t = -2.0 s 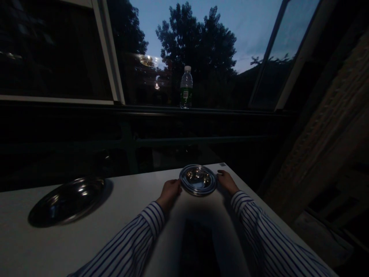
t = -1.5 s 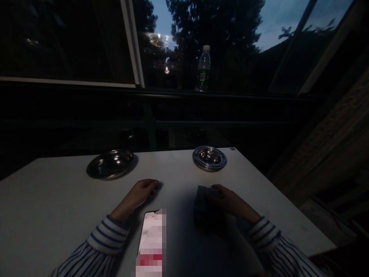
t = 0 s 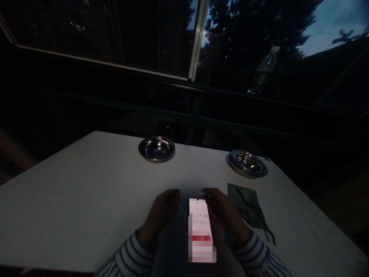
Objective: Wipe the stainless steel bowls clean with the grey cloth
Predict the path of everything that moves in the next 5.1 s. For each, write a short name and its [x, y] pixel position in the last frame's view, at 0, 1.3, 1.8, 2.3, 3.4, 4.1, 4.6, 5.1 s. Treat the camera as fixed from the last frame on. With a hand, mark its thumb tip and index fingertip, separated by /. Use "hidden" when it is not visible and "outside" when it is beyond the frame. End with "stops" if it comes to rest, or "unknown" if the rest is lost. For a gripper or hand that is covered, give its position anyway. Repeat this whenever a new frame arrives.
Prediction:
deep stainless steel bowl: [157, 148] [157, 150] [158, 150] [157, 146] [190, 154] [208, 169] [213, 168] [211, 160]
grey cloth: [246, 205] [246, 205] [246, 205] [246, 205] [246, 205] [246, 205] [242, 205] [242, 179]
left hand: [180, 194]/[182, 193] [141, 148]/[145, 151] [140, 147]/[144, 149] [141, 142]/[143, 141] [174, 147]/[173, 144] [195, 161]/[189, 158] [198, 156]/[190, 149] [239, 174]/[232, 164]
right hand: [205, 197]/[202, 191] [173, 148]/[174, 147] [173, 146]/[174, 146] [175, 141]/[176, 140] [212, 156]/[210, 158] [229, 174]/[225, 175] [245, 191]/[240, 186] [258, 168]/[249, 164]

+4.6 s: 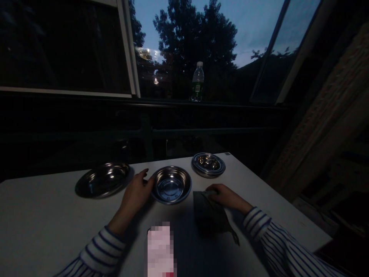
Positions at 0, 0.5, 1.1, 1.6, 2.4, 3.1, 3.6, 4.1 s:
deep stainless steel bowl: [171, 185] [162, 179] [162, 179] [170, 186] [166, 179] stops
grey cloth: [210, 212] [196, 189] [186, 183] [196, 173] [168, 195] [162, 194] [171, 194] [165, 197]
left hand: [153, 176]/[147, 169] [192, 185]/[189, 174] [178, 174]/[179, 174] [150, 185]/[150, 189] [152, 181]/[154, 171] [144, 179]/[150, 174] [141, 178]/[148, 175] [141, 179]/[149, 177]
right hand: [209, 197]/[206, 192] [207, 173]/[202, 170] [195, 173]/[191, 169] [200, 171]/[198, 164] [164, 213]/[158, 197] [157, 210]/[148, 197] [166, 212]/[159, 198] [160, 211]/[152, 200]

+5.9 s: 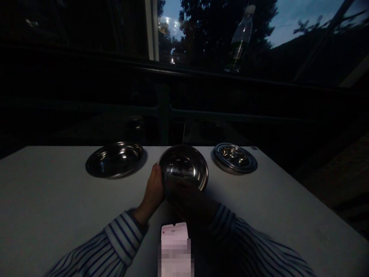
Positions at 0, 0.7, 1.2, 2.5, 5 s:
grey cloth: hidden [188, 189] [192, 190] [191, 190] [174, 180]

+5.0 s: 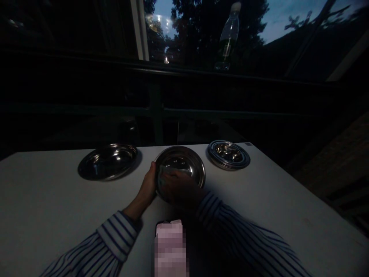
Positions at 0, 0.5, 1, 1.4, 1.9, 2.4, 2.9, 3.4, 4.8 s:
grey cloth: [169, 178] [173, 186] [176, 188] [184, 191] [183, 189] [186, 188] [186, 190] [187, 191] [186, 187]
right hand: [163, 192]/[162, 188] [167, 206]/[160, 195] [169, 206]/[163, 195] [175, 208]/[169, 194] [172, 207]/[166, 191] [174, 206]/[168, 190] [176, 209]/[169, 192] [180, 210]/[173, 195] [181, 206]/[173, 192]

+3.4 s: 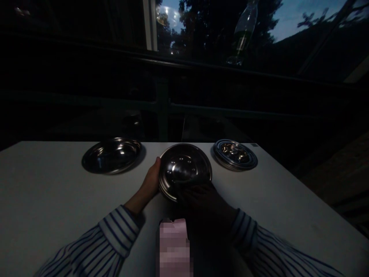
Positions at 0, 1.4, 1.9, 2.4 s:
right hand: [183, 208]/[176, 193] [184, 204]/[176, 190] [177, 203]/[170, 189] [176, 200]/[169, 189]

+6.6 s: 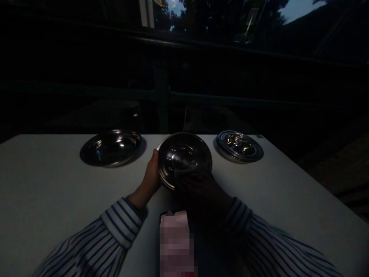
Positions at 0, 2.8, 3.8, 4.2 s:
grey cloth: [189, 178] [171, 172] [179, 179] [191, 175]
right hand: [183, 196]/[175, 181] [167, 181]/[161, 176] [169, 191]/[168, 181] [186, 193]/[179, 183]

